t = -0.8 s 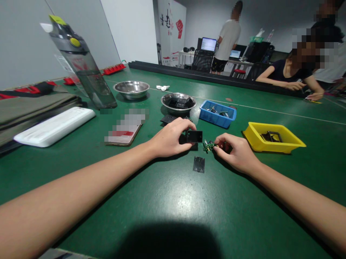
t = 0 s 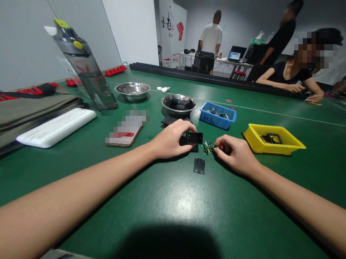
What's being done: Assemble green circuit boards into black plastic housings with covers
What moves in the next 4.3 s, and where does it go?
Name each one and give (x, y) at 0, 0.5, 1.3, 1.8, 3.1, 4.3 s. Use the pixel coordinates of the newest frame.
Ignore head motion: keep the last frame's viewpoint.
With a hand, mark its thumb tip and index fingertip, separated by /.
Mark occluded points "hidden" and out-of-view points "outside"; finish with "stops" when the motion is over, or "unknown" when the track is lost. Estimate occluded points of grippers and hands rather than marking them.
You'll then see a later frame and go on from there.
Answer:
black plastic housing: (195, 138) (192, 141) (196, 143) stops
left hand: (191, 144)/(195, 135) (190, 147)/(194, 137) (195, 150)/(198, 140) stops

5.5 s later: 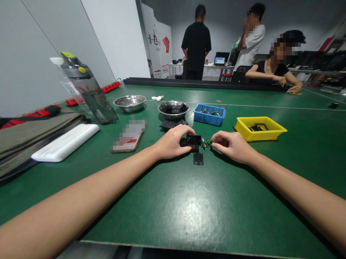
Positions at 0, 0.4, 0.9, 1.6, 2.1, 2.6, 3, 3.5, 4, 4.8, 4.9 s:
green circuit board: (207, 143) (207, 144) (207, 143) (207, 143) (208, 144) (214, 136) (214, 136) (213, 141) (209, 144) (211, 141) (211, 141)
right hand: (212, 145)/(212, 144) (212, 145)/(212, 144) (212, 145)/(212, 143) (214, 143)/(215, 146) (215, 142)/(217, 145) (218, 136)/(222, 138) (218, 136)/(223, 137) (218, 139)/(222, 142) (218, 142)/(219, 147) (220, 139)/(221, 144) (220, 139)/(221, 144)

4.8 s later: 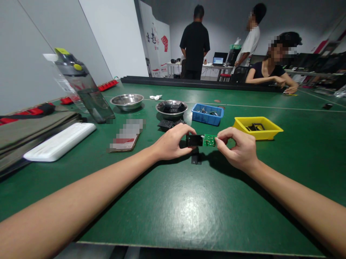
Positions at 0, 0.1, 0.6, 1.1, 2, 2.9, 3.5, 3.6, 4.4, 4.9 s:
black plastic housing: (195, 140) (195, 140) (195, 140) (189, 139) (191, 139) (192, 138) (192, 139) (192, 139) (193, 137) (189, 136)
green circuit board: (209, 140) (209, 140) (209, 140) (213, 133) (208, 141) stops
right hand: (218, 138)/(219, 143) (217, 139)/(219, 144) (217, 139)/(219, 143) (218, 134)/(221, 136) (215, 143)/(217, 145) (211, 143)/(215, 145) stops

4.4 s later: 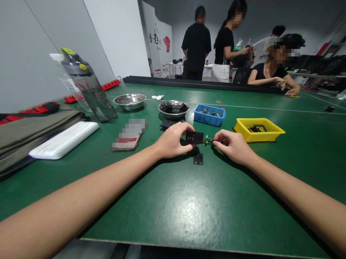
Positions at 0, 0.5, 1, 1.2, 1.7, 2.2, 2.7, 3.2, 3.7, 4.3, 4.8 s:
black plastic housing: (195, 137) (191, 136) (192, 136) (192, 136) (192, 136) (194, 141) (195, 145) (195, 146) (198, 143) (196, 138) (190, 139)
green circuit board: (209, 141) (208, 141) (209, 141) (210, 141) (209, 144) (201, 144) (199, 145) (199, 146) (202, 143) (198, 136) (190, 136)
left hand: (193, 144)/(193, 135) (192, 143)/(194, 134) (191, 141)/(194, 134) (192, 141)/(194, 133) (192, 141)/(193, 133) (194, 146)/(196, 138) (195, 149)/(198, 141) (197, 150)/(199, 141) (201, 148)/(200, 139) (197, 141)/(193, 135) (193, 142)/(187, 136)
right hand: (213, 143)/(215, 144) (214, 143)/(215, 144) (216, 143)/(216, 144) (217, 142)/(218, 145) (217, 143)/(215, 146) (211, 143)/(209, 147) (206, 143)/(205, 148) (206, 143)/(206, 147) (207, 139)/(207, 143) (206, 142)/(204, 140) (198, 171)/(196, 159)

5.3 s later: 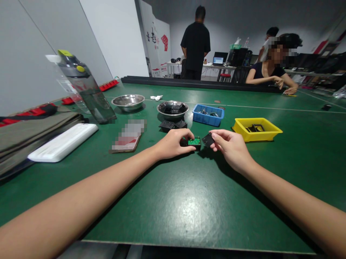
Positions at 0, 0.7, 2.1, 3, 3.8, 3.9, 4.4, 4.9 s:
black plastic housing: (194, 145) (194, 144) (198, 146) (198, 147) (200, 148) (201, 150) (202, 149) (188, 130)
flat black plastic cover: (208, 140) (202, 139) (201, 143) (199, 144) (201, 146) (202, 147) (203, 146) (188, 128)
left hand: (195, 149)/(193, 142) (198, 146)/(198, 138) (196, 153)/(195, 144) (195, 150)/(196, 142) (194, 149)/(196, 144) (192, 145)/(192, 143) (191, 149)/(182, 152) (191, 149)/(182, 153)
right hand: (209, 134)/(208, 135) (205, 144)/(205, 134) (204, 149)/(203, 142) (204, 150)/(202, 142) (204, 155)/(200, 146) (203, 158)/(199, 148) (202, 153)/(200, 147) (202, 147)/(199, 148)

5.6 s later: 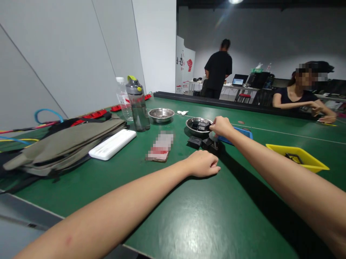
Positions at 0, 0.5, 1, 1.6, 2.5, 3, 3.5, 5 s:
steel bowl of black plastic parts: (200, 126) (197, 119) (245, 194) (243, 219) (242, 218) (193, 121) (195, 125) (203, 132)
black plastic housing: hidden hidden (224, 165) (228, 184) (244, 174) (250, 170) (250, 170) hidden
blue tray of circuit boards: (240, 136) (240, 136) (240, 136) (240, 136) (240, 136) (240, 136) (240, 136) (222, 232)
right hand: (212, 129)/(210, 129) (208, 123)/(208, 116) (231, 161)/(229, 160) (229, 188)/(227, 185) (227, 179)/(224, 181) (207, 128)/(204, 119) (207, 125)/(210, 119) (224, 179)/(217, 177)

